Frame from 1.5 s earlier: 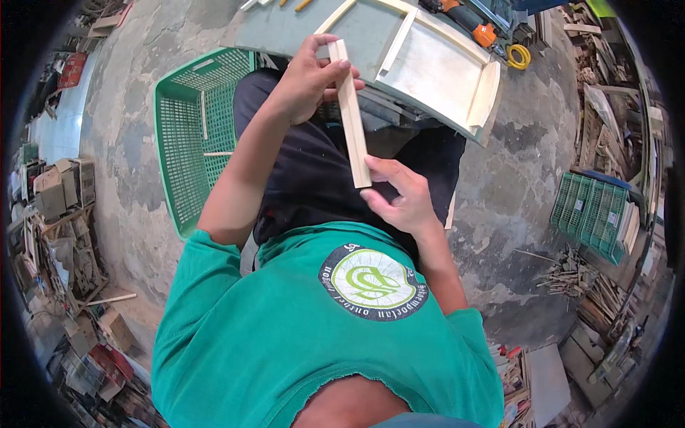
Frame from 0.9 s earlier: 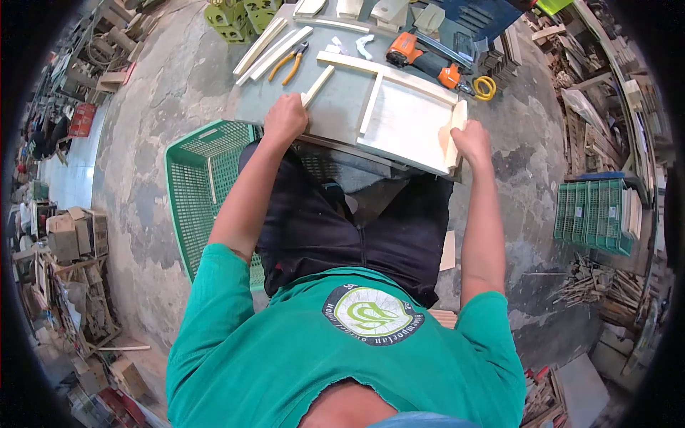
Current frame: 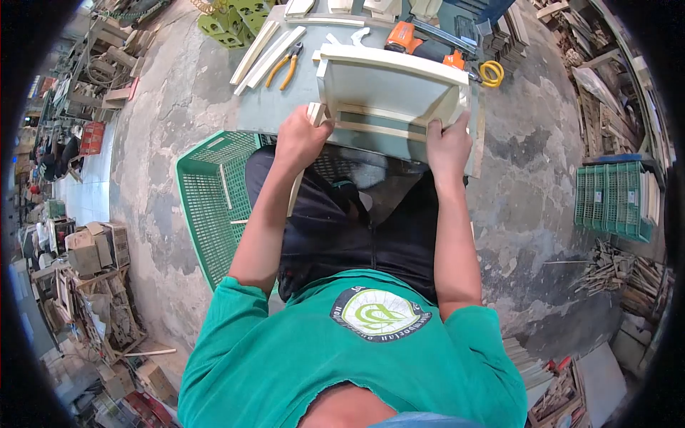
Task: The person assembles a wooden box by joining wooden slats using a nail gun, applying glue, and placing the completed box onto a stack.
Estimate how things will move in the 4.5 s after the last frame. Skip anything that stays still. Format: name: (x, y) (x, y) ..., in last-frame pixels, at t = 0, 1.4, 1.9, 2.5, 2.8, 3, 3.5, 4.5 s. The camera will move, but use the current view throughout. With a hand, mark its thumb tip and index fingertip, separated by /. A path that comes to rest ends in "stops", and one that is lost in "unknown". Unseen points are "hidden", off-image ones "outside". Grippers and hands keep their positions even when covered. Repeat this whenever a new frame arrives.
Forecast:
thin wooden slat: (302, 166) (260, 170) (240, 167) (236, 163) (236, 165) stops
thin wooden slat: (298, 164) (240, 151) (219, 146) (215, 141) (213, 148) (211, 154) stops
small white glue bag: (359, 35) (359, 35) (357, 41) outside (378, 64) (381, 84) (377, 92) (384, 95)
left hand: (330, 122)/(321, 120) (275, 124)/(275, 122) (253, 142)/(246, 139) (247, 140)/(242, 137) stops
right hand: (437, 119)/(452, 113) (482, 125)/(483, 119) (352, 35)/(355, 29) outside (342, 48)/(340, 43) (331, 79)/(331, 70) (322, 85)/(324, 80) (322, 85)/(323, 81)

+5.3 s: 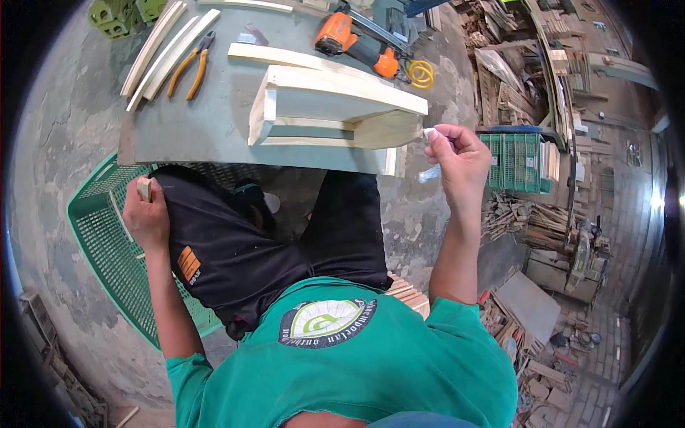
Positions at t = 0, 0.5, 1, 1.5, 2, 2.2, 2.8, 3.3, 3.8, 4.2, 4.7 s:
thin wooden slat: (146, 193) (146, 191) (147, 190) (145, 263) (269, 211) (303, 232) (349, 194) (423, 172) (423, 162) (425, 159) (425, 173)
thin wooden slat: (141, 190) (142, 189) (141, 190) (132, 274) (190, 146) (198, 110) stops
small white glue bag: (437, 148) (437, 151) (391, 173) (184, 69) stops
left hand: (152, 178)/(146, 176) (151, 178)/(144, 177) (154, 178)/(146, 179) (65, 197)/(89, 201) (130, 114)/(150, 109) (135, 98)/(144, 94) outside (516, 410)/(495, 403) (504, 399)/(487, 378) (558, 367)/(542, 358) (553, 328)/(554, 352)
right hand: (433, 132)/(432, 128) (429, 135)/(428, 132) (389, 173)/(384, 156) (178, 271)/(158, 227) (311, 244)/(309, 228) (345, 263)/(339, 248) (376, 243)/(371, 226) (425, 219)/(419, 208) (420, 200)/(418, 192) stops

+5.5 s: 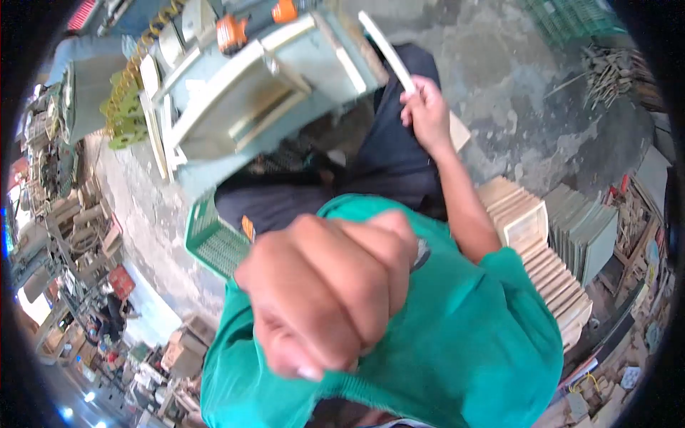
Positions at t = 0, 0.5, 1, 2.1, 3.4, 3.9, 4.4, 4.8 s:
thin wooden slat: (387, 53) (390, 52) (370, 29) (317, 30) (215, 119) (221, 118) stops
left hand: (336, 386)/(337, 370) outside unknown
right hand: (408, 93)/(405, 84) (410, 90)/(406, 84) (402, 82)/(397, 77) (353, 77)/(351, 60) (282, 61)/(289, 46) stops

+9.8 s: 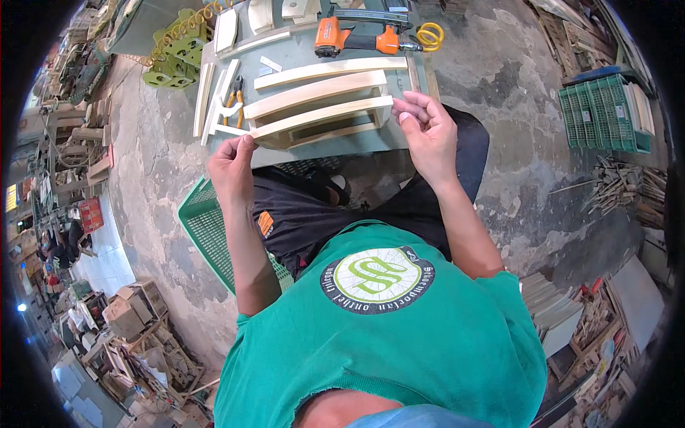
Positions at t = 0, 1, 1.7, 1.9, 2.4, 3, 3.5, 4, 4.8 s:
thin wooden slat: (320, 113) (319, 116) (320, 114) (320, 114) (322, 115) (322, 121) (322, 126) (323, 126) (333, 120)
orange nail gun: (358, 39) (358, 39) (358, 39) (358, 39) (358, 39) (358, 39) (357, 37) (387, 7) (460, 121)
left hand: (246, 135)/(252, 138) (247, 134)/(253, 137) (330, 122)/(323, 107) stops
right hand: (403, 114)/(403, 95) (393, 110)/(391, 101) (393, 110)/(389, 100) (393, 110)/(389, 101) (394, 112)/(391, 94) (405, 71)/(408, 56) (357, 48)/(347, 24) (376, 7)/outside (451, 115)/(456, 140)

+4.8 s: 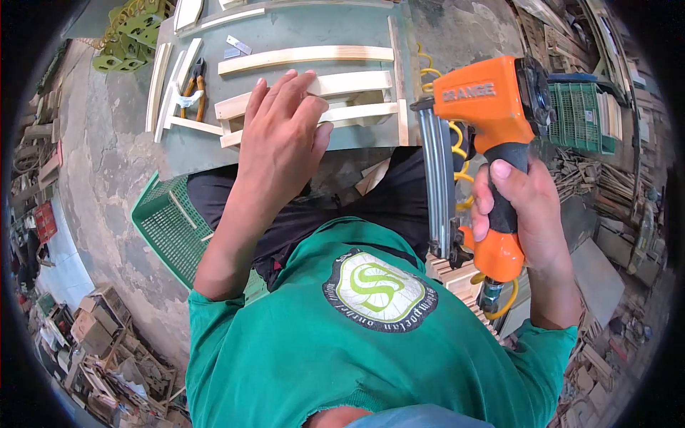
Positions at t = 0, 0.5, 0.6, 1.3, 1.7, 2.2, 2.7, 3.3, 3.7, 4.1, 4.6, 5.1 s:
thin wooden slat: (317, 117) (317, 117) (317, 117) (318, 116) (319, 116) (319, 116) (311, 110) (317, 105) (331, 103) stops
orange nail gun: (487, 155) (469, 154) (468, 151) (466, 153) (475, 89) (366, 36) (335, 42) stops
left hand: (322, 126)/(319, 108) (323, 124)/(320, 110) (323, 124)/(320, 110) (322, 124)/(319, 109) (317, 124)/(313, 112) (230, 158)/(210, 150) (238, 148)/(223, 145) (233, 149)/(227, 146) (243, 148)/(223, 145) stops
right hand: (492, 158)/(483, 177) (463, 159)/(461, 178) (461, 157)/(458, 176) (455, 162)/(453, 180) (449, 94)/(451, 84) (350, 49)/(352, 17) (294, 114)/(277, 94) (276, 137)/(265, 125) (241, 146)/(231, 135) (241, 143)/(233, 134) stops

